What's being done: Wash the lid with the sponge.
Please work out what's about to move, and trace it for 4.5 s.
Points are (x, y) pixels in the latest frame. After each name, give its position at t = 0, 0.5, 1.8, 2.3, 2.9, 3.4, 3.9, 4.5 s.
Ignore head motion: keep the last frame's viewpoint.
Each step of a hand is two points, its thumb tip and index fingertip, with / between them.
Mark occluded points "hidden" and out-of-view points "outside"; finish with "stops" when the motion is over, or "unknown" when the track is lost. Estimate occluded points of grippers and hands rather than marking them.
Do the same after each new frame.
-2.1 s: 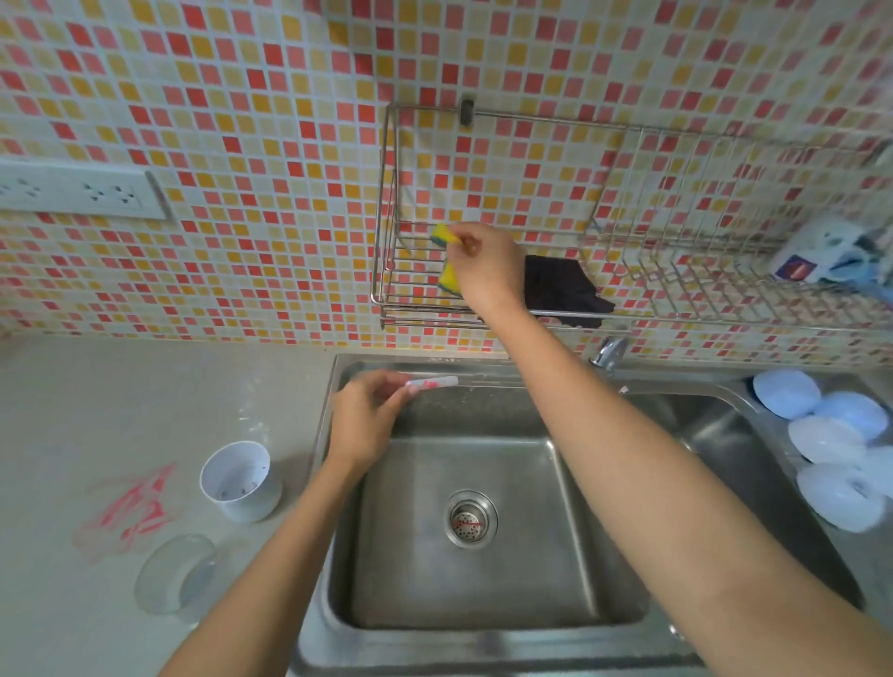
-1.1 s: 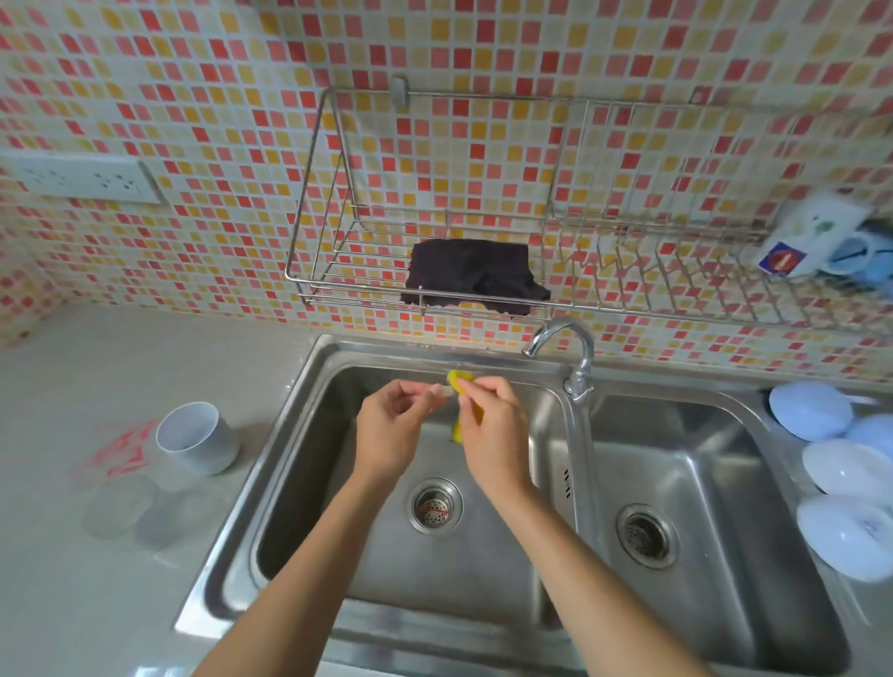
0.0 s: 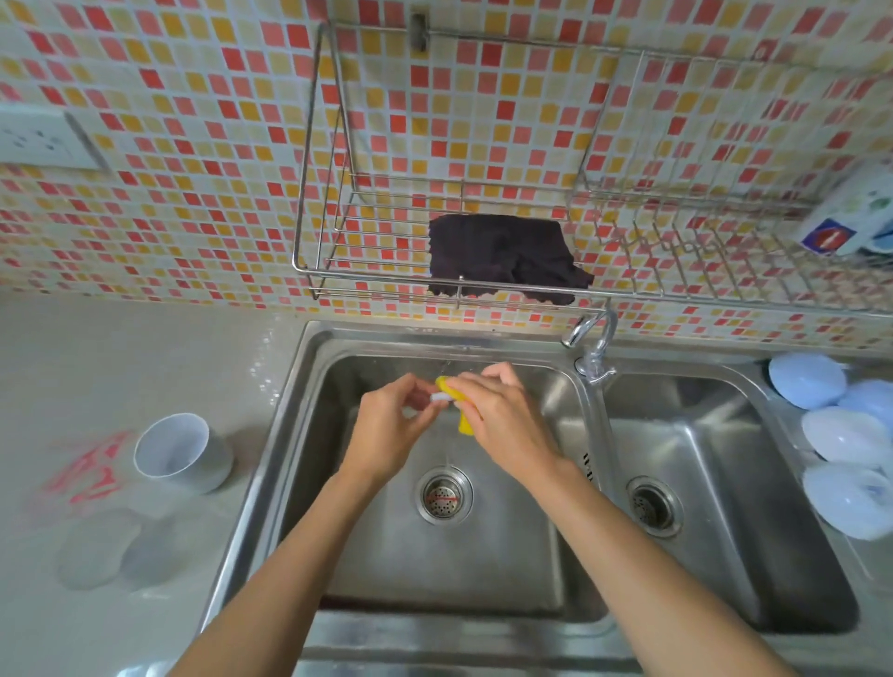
yellow and green sponge: (458, 402) (462, 390) (490, 376) (477, 385) (577, 404) (584, 404) (605, 408) (585, 430)
small white plastic tube: (441, 398) (442, 385) (460, 375) (462, 385) (511, 390) (561, 368) (561, 370) (540, 374)
left hand: (447, 401)/(437, 397) (432, 382)/(433, 395) (445, 379)/(440, 386) (452, 374)/(455, 392) (495, 378)/(491, 383) (561, 368)/(560, 364) (558, 359)/(556, 358) (537, 355)/(532, 352)
right hand: (462, 403)/(446, 379) (464, 398)/(459, 361) (492, 384)/(479, 355) (485, 407)/(481, 375) (574, 410)/(582, 380) (581, 403)/(603, 365) (600, 408)/(625, 374) (592, 420)/(583, 399)

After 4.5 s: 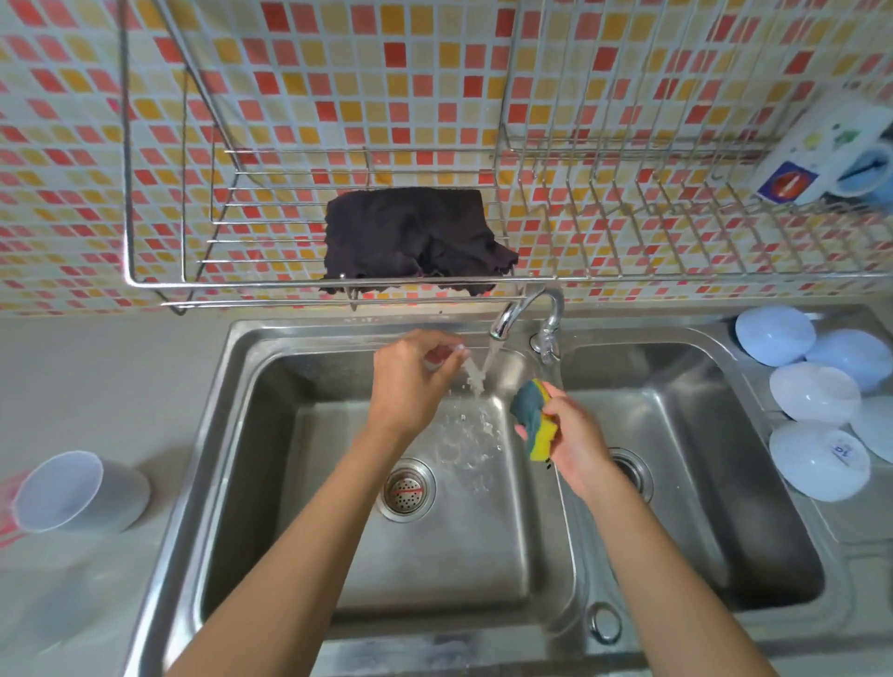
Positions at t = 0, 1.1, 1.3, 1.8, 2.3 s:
yellow and green sponge: (534, 419) (507, 412) (531, 390) (521, 373) (431, 419)
small white plastic tube: (470, 370) (374, 434) (376, 434) (362, 442) (326, 470)
chrome faucet handle: (547, 348) (547, 348) (547, 348) (542, 354) (535, 364)
left hand: (464, 349)/(461, 345) (366, 418)/(362, 412) (367, 420)/(364, 414) (370, 440)/(368, 431) (348, 462)/(342, 458)
right hand: (541, 408)/(532, 385) (501, 380)/(487, 387) (531, 358)/(520, 358) (513, 380)/(507, 354) (439, 427)/(423, 400)

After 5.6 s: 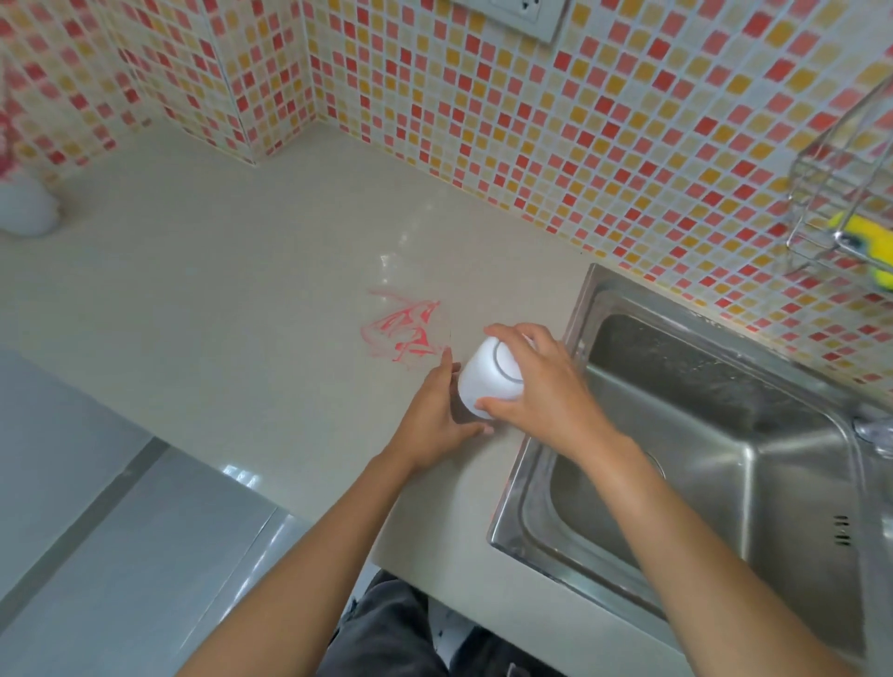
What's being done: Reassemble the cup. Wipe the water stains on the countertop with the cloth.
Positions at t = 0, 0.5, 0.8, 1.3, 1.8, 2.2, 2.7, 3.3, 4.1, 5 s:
white cup-shaped lid: (491, 377) (486, 381) (492, 385) (497, 373) (497, 373) (497, 373) (497, 373) (497, 373) (354, 234) (326, 166)
clear plastic cup: (460, 401) (456, 403) hidden hidden hidden hidden hidden hidden (360, 286) (344, 213)
dark cloth: outside outside outside outside (892, 299) (883, 296) outside (622, 354) (435, 428) (450, 270)
left hand: (500, 429)/(465, 353) (489, 419)/(484, 372) (438, 398)/(449, 345) (814, 304)/(834, 202) outside outside outside (534, 422)/(487, 333) (390, 284)/(347, 222) (358, 216)/(313, 148)
right hand: (479, 403)/(486, 327) (463, 412)/(498, 339) (470, 387)/(539, 313) outside outside outside outside (717, 345)/(699, 307) (395, 428)/(396, 386) (407, 250)/(425, 229)

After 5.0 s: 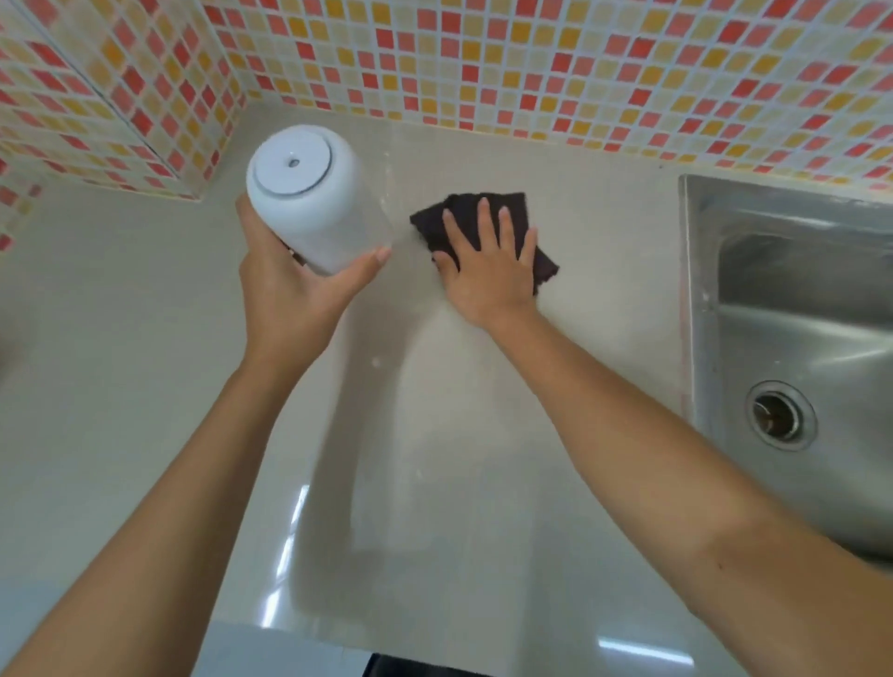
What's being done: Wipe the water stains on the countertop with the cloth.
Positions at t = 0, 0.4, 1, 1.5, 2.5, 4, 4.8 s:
white cup-shaped lid: (313, 193) (363, 180) (425, 223) (425, 214) (408, 218) (559, 294) (593, 313)
clear plastic cup: (357, 246) (402, 234) (455, 273) (458, 270) (437, 273) (542, 343) hidden
dark cloth: (483, 240) (468, 305) (601, 281) (541, 435) (489, 258) (648, 391) outside
left hand: (385, 250)/(280, 168) (424, 232)/(330, 162) (481, 273)/(393, 204) (483, 266)/(395, 200) (467, 272)/(370, 193) (576, 348)/(523, 268) outside
right hand: (443, 251)/(453, 212) (421, 332)/(437, 284) (557, 283)/(584, 245) (493, 463)/(506, 402) (435, 279)/(436, 241) (651, 473)/(658, 389) outside

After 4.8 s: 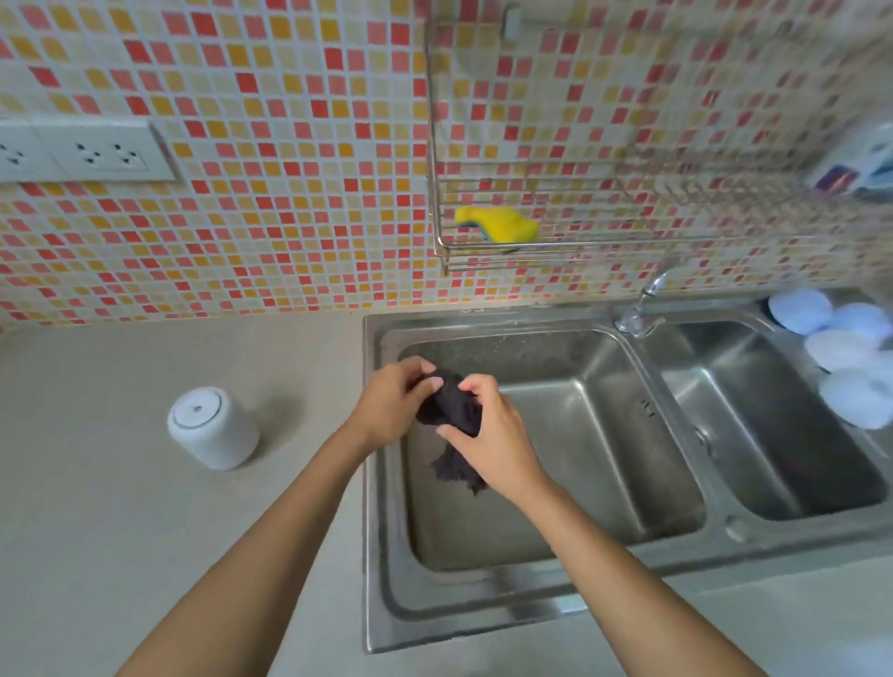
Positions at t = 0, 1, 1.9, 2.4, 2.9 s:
dark cloth: (453, 426) (650, 263) (576, 225) stops
left hand: (437, 377)/(436, 386) (623, 194)/(622, 187) (561, 217)/(535, 190) (543, 228)/(513, 189) (589, 194)/(547, 85)
right hand: (439, 429)/(460, 388) (688, 195)/(677, 190) (590, 220)/(574, 201) (610, 219)/(607, 199) (685, 194)/(698, 133)

